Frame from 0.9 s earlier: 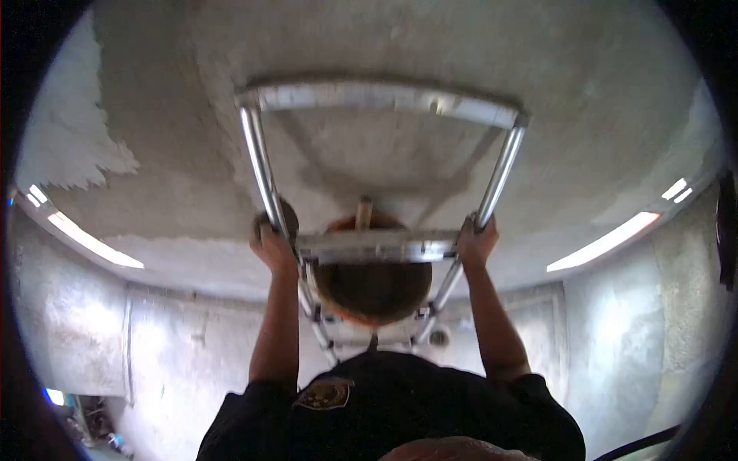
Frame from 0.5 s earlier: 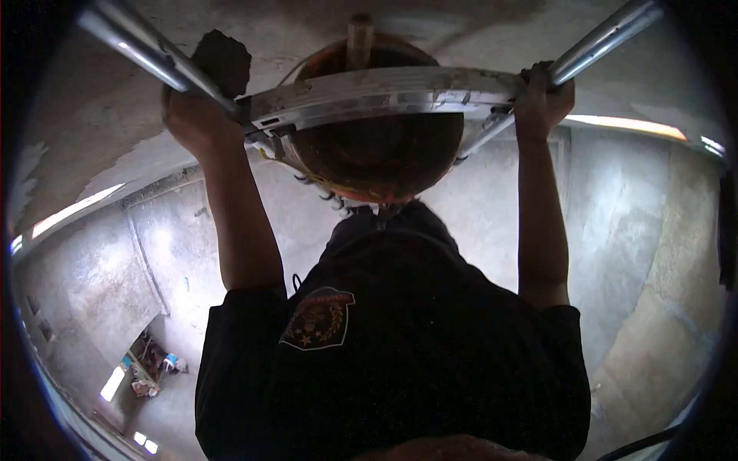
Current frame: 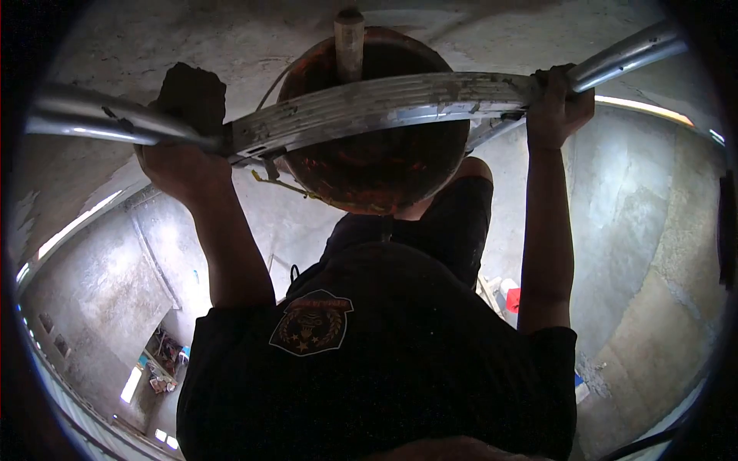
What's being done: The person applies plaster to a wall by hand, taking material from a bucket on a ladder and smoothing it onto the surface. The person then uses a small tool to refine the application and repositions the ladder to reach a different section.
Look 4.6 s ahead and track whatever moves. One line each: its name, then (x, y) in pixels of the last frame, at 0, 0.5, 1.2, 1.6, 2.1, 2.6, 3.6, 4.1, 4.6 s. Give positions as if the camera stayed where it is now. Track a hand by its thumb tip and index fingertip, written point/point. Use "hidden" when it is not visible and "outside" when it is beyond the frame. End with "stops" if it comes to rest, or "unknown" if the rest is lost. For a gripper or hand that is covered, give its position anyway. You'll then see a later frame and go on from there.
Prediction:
dark plaster-covered sponge: (190, 101) (190, 105) (217, 110) (183, 122) (169, 133) (194, 124) (189, 122) (171, 105) (157, 109)
left hand: (159, 116)/(165, 104) (158, 110)/(173, 93) (185, 140)/(187, 115) (175, 141)/(178, 106) (165, 140)/(179, 100) (185, 137)/(196, 109) (175, 136)/(189, 108) (146, 128)/(163, 100) (134, 132)/(154, 109)
right hand: (557, 71)/(553, 70) (545, 62)/(549, 72) (528, 66)/(544, 73) (530, 60)/(542, 76) (532, 64)/(543, 71) (533, 60)/(539, 75) (533, 62)/(539, 74) (532, 80)/(535, 83) (358, 175)/(330, 152)

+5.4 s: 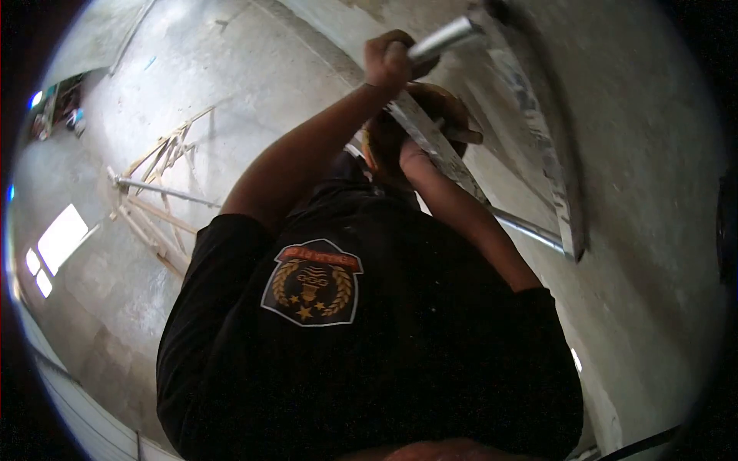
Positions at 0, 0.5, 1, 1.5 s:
wooden-handled trowel: (461, 135) (462, 133) (465, 165) hidden
right hand: (387, 124)/(396, 104) (414, 146)/(424, 128) (416, 149)/(426, 135) (414, 172)/(426, 157)

